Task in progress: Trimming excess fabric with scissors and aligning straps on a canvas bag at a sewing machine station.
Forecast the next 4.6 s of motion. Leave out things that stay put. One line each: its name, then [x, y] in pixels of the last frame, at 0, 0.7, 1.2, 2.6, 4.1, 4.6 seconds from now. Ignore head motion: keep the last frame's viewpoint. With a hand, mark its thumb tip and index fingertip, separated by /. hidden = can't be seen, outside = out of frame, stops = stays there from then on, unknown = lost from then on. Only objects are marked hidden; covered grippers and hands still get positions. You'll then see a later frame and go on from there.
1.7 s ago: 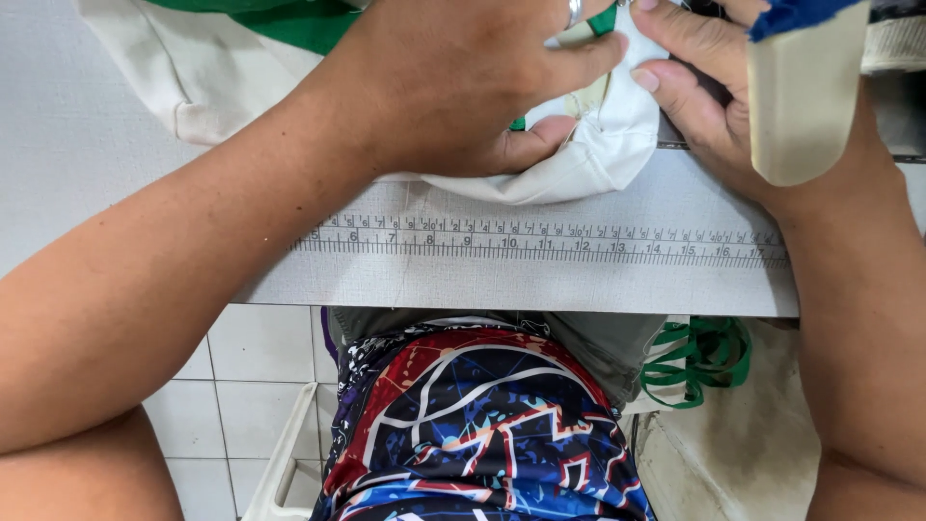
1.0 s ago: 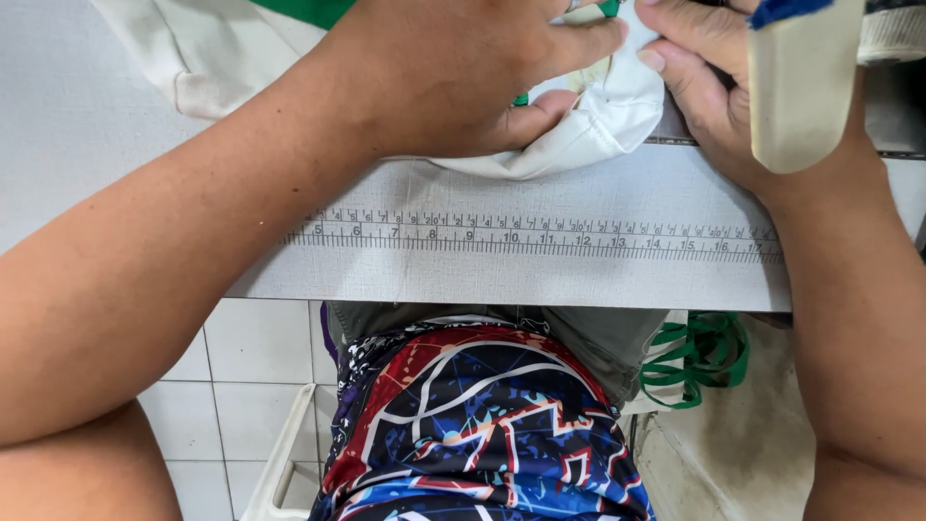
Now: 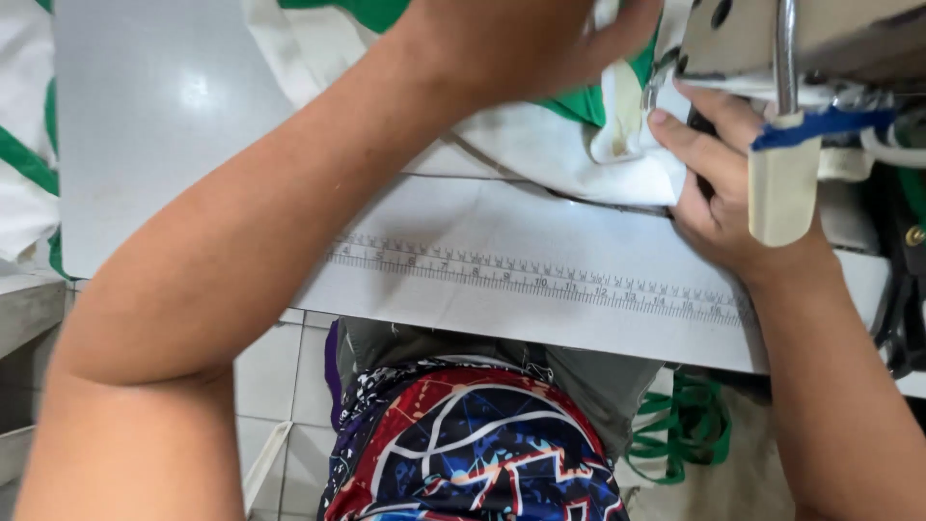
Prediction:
white canvas bag with green straps: [499, 123] outside [420, 2] [419, 5] [449, 152] [410, 118]
left hand: [596, 110]/[572, 85] [498, 269]/[486, 245] [468, 289]/[469, 275] [467, 294]/[443, 304] [340, 214]/[388, 122] [562, 275]/[579, 186]
right hand: [686, 144]/[657, 115] [647, 184]/[650, 120] [647, 186]/[646, 121] [595, 272]/[637, 208] [583, 385]/[541, 355] [615, 384]/[572, 353]

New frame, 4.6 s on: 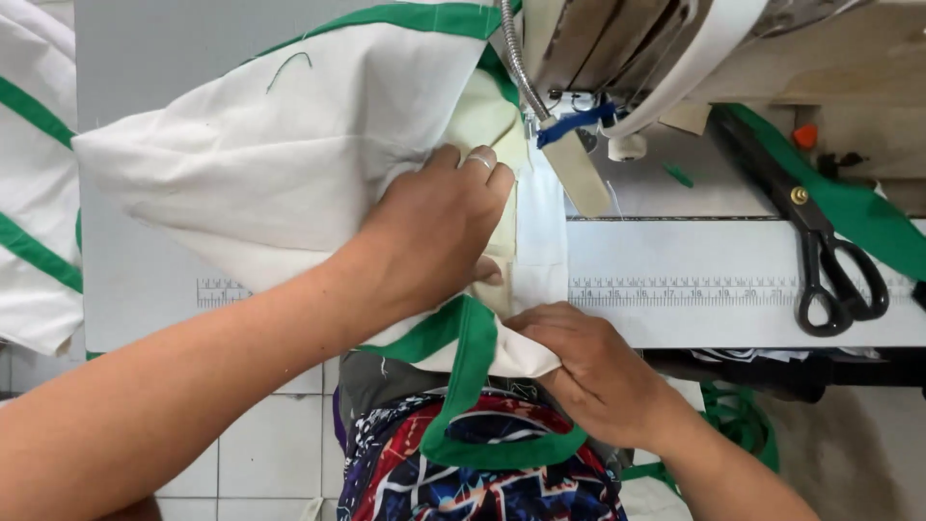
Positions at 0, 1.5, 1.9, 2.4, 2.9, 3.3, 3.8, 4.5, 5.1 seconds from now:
white canvas bag with green straps: [326, 174] [332, 192] [320, 199] [338, 199] [332, 212] [332, 219] [336, 220] [335, 215] [327, 211]
left hand: [494, 282]/[480, 204] [506, 199]/[477, 210] [543, 164]/[516, 202] [513, 205]/[503, 220] [542, 244]/[512, 230] [537, 264]/[509, 257] [504, 254]/[517, 250] [500, 255]/[507, 257] [526, 276]/[502, 223]
right hand: [522, 359]/[497, 344] [517, 381]/[505, 369] [489, 413]/[484, 393] [511, 391]/[478, 387] [494, 407]/[467, 391] [494, 401]/[469, 386] [496, 402]/[467, 384] [535, 245]/[518, 214] [548, 226]/[535, 184]

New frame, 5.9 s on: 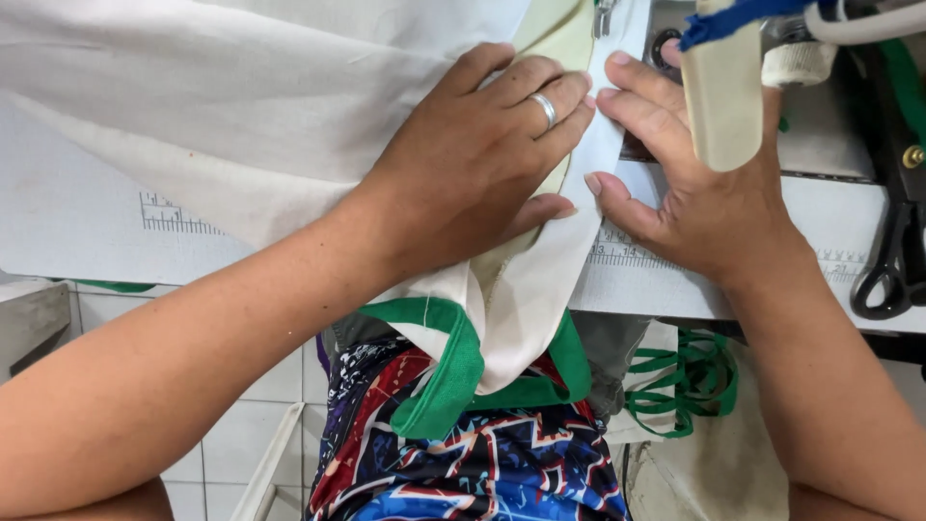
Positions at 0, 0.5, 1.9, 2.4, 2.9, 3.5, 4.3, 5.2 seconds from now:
white canvas bag with green straps: [333, 109] [327, 96] [326, 94] [334, 88] [338, 77] [350, 83] [335, 100] [337, 179]
left hand: [569, 212]/[585, 101] [576, 191]/[589, 79] [585, 155]/[593, 40] [575, 153]/[590, 69] [546, 138]/[523, 172] [599, 192]/[524, 191] [538, 182]/[532, 186] [563, 248]/[501, 282]
right hand: [591, 173]/[605, 97] [599, 149]/[612, 76] [618, 114]/[626, 30] [626, 103]/[625, 17] [532, 285]/[525, 275] [560, 292]/[542, 281] [511, 333]/[529, 284] [503, 430]/[489, 417]

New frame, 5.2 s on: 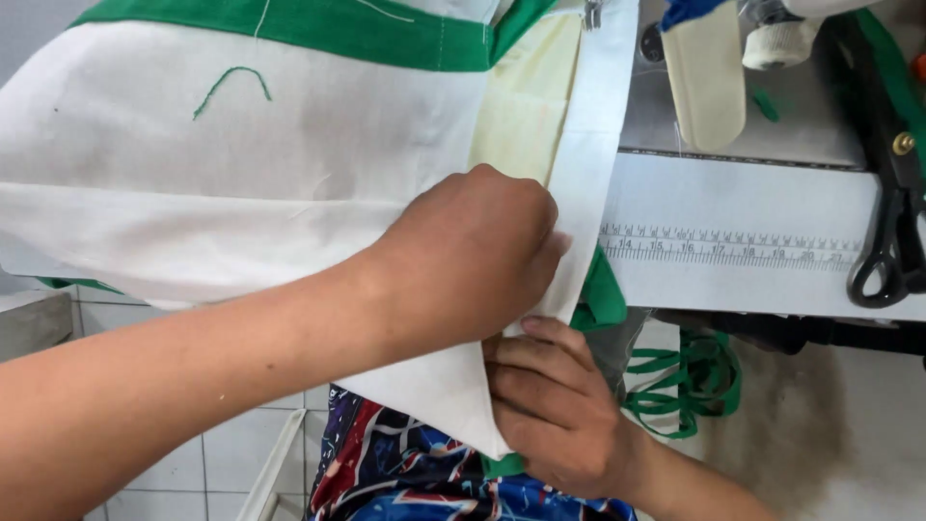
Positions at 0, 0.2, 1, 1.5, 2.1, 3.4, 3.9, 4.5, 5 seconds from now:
white canvas bag with green straps: [333, 174] [328, 176] [322, 163] [321, 160] [319, 160] [341, 173] [344, 153] [343, 138] [340, 122]
left hand: [558, 239]/[497, 273] [565, 219]/[487, 232] [562, 214]/[526, 245] [561, 210]/[539, 253] [514, 220]/[527, 234] [581, 211]/[583, 120] [596, 192]/[594, 88] [601, 171]/[598, 68] [595, 168]/[603, 42]
right hand: [502, 418]/[489, 407] [494, 417]/[478, 407] [473, 392]/[468, 392] [568, 205]/[561, 185] [559, 186]/[546, 180] [582, 207]/[599, 109] [592, 184]/[611, 86] [603, 167]/[622, 47] [609, 152]/[628, 45]

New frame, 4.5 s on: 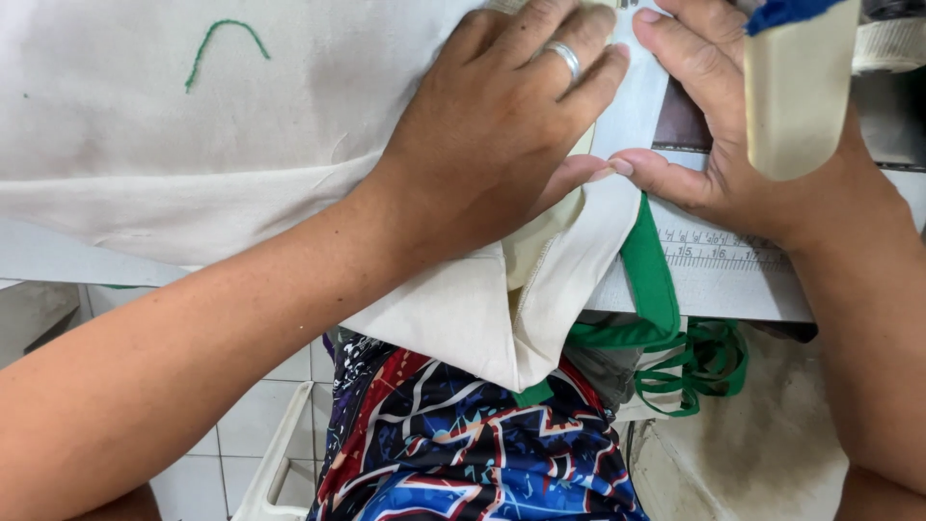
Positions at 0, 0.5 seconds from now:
white canvas bag with green straps: [318, 123] [314, 104]
left hand: [614, 163]/[616, 43] [607, 158]/[624, 10]
right hand: [615, 158]/[647, 15] [624, 141]/[653, 12]

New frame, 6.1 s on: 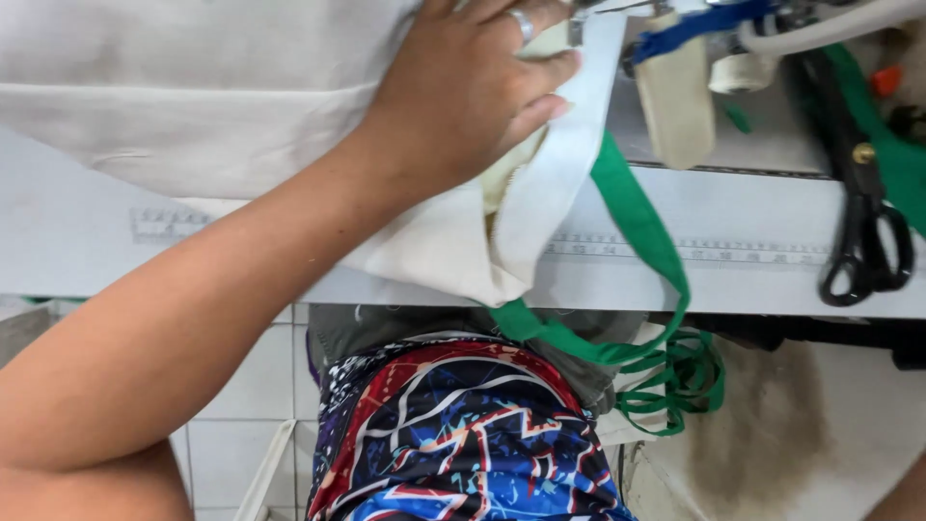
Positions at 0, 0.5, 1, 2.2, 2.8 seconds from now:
white canvas bag with green straps: [304, 94] [161, 54] [144, 109] [126, 122] [147, 135]
black tailor scissors: [864, 171] [864, 171] [843, 178] [533, 271] [711, 246]
left hand: [563, 107]/[571, 63] [440, 65]/[457, 18] [409, 159]/[430, 93] [497, 55]/[472, 67] [367, 171]/[367, 187]

